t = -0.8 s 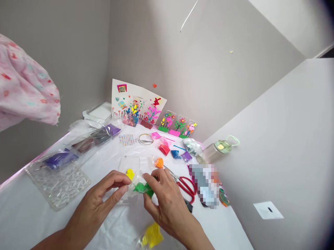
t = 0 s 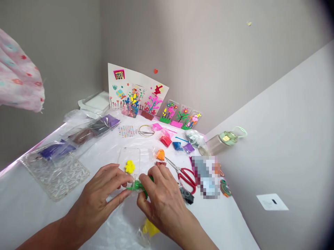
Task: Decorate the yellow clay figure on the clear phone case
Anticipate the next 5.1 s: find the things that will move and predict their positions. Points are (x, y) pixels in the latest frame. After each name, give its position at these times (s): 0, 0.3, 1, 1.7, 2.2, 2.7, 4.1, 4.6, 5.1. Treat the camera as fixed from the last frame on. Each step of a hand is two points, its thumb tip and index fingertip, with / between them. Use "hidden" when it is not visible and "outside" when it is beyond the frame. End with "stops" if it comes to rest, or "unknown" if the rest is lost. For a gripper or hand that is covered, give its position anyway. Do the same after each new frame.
small bag of green clay: (139, 185) (139, 191) (175, 158) stops
small piece of green clay: hidden (126, 193) (121, 174) (127, 178) (131, 180) (134, 187) hidden (121, 172) (121, 170)
left hand: (129, 188)/(132, 184) (125, 192)/(123, 198) (122, 166)/(124, 180) (131, 180)/(130, 189) (131, 179)/(132, 181) (133, 184)/(134, 188) (127, 173)/(127, 179) (126, 172)/(124, 170) (124, 171)/(123, 168)
right hand: (145, 187)/(142, 189) (140, 193)/(138, 195) (178, 157)/(177, 155) (134, 191)/(130, 186) (131, 191)/(130, 184) (135, 187)/(131, 189) (137, 181)/(141, 188) (139, 178)/(139, 177) (140, 177)/(140, 174)

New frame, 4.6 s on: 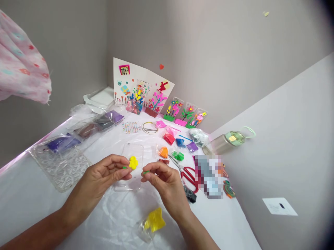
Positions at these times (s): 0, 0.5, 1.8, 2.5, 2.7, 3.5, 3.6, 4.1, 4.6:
small piece of green clay: (125, 167) (125, 165) hidden hidden (130, 171) (138, 181) (138, 181) stops
left hand: (129, 167)/(128, 165) (128, 166)/(126, 163) (129, 166)/(126, 179) (133, 173)/(132, 176) (134, 172)/(135, 171) (137, 179)/(139, 183) (136, 178)/(138, 182) (137, 178)/(136, 182) (137, 178)/(136, 184)
right hand: (143, 174)/(142, 172) (143, 173)/(144, 170) (142, 173)/(139, 176) (139, 177)/(141, 174) (138, 178)/(141, 174) (140, 183)/(136, 177) (139, 183)/(136, 176) (140, 182)/(139, 170) (140, 180)/(138, 172)

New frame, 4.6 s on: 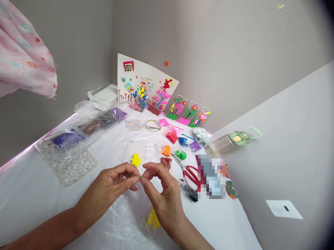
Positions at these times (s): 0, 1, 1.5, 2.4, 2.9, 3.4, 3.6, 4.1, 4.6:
left hand: (141, 175)/(139, 181) (138, 169)/(138, 167) (138, 170)/(136, 176) (138, 172)/(139, 175) (139, 172)/(141, 174) (141, 174)/(142, 175) stops
right hand: (143, 178)/(142, 169) (146, 172)/(147, 165) (145, 175)/(143, 170) (144, 176)/(142, 176) (144, 176)/(142, 177) (144, 176)/(143, 176) (144, 176)/(143, 177) (142, 177)/(140, 177) (142, 179)/(138, 177)

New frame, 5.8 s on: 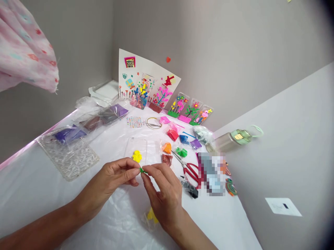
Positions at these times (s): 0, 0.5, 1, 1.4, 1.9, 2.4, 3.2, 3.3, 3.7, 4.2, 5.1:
left hand: (142, 168)/(144, 172) (141, 168)/(140, 175) (138, 164)/(139, 174) (141, 167)/(142, 173) (140, 167)/(142, 172) (141, 170)/(141, 175) (142, 171)/(140, 178) (142, 171)/(139, 177) (142, 170)/(142, 170) (135, 160)/(133, 157) (140, 171)/(139, 170)
right hand: (146, 174)/(140, 170) (145, 174)/(140, 174) (145, 175)/(140, 174) (144, 175)/(139, 173) (144, 174)/(140, 172) (143, 175)/(140, 173) (143, 173)/(140, 181) (144, 172)/(139, 180) (143, 170)/(141, 175) (147, 166)/(146, 172) (144, 171)/(142, 174)

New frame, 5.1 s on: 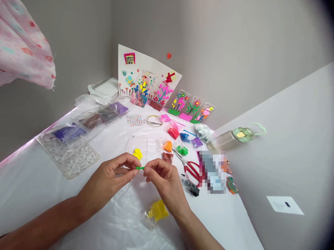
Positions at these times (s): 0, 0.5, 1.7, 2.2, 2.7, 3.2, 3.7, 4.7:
small piece of green clay: (140, 168) (140, 170) (140, 170) (140, 170) (140, 169) (141, 167) (142, 151) (140, 151)
left hand: (141, 170)/(139, 169) (140, 168)/(140, 167) (141, 169)/(141, 168) (141, 170)/(141, 168) (141, 171)/(141, 168) (142, 167)/(140, 165) (142, 149)/(139, 155) (137, 151)/(136, 156)
right hand: (144, 169)/(143, 173) (142, 172)/(143, 176) (141, 171)/(141, 175) (139, 172)/(140, 175) (141, 169)/(141, 173) (143, 166)/(142, 170) (143, 148)/(143, 153) (141, 149)/(141, 151)

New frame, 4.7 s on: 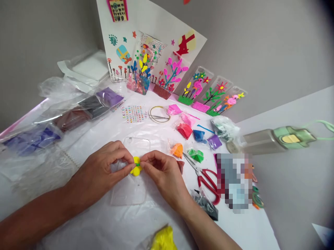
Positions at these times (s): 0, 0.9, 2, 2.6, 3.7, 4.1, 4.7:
small piece of green clay: (138, 164) (136, 165) (135, 164) (134, 164) (128, 168) stops
left hand: (133, 163)/(132, 168) (132, 163)/(129, 165) (125, 162)/(135, 164) (125, 163)/(133, 165) (127, 171)/(127, 167) (121, 170)/(122, 162) (117, 176)/(119, 153)
right hand: (138, 162)/(139, 164) (140, 165)/(138, 167) (142, 169)/(135, 170) (141, 170)/(134, 169) (137, 179)/(137, 168) (136, 173)/(138, 162) (136, 182)/(140, 162)

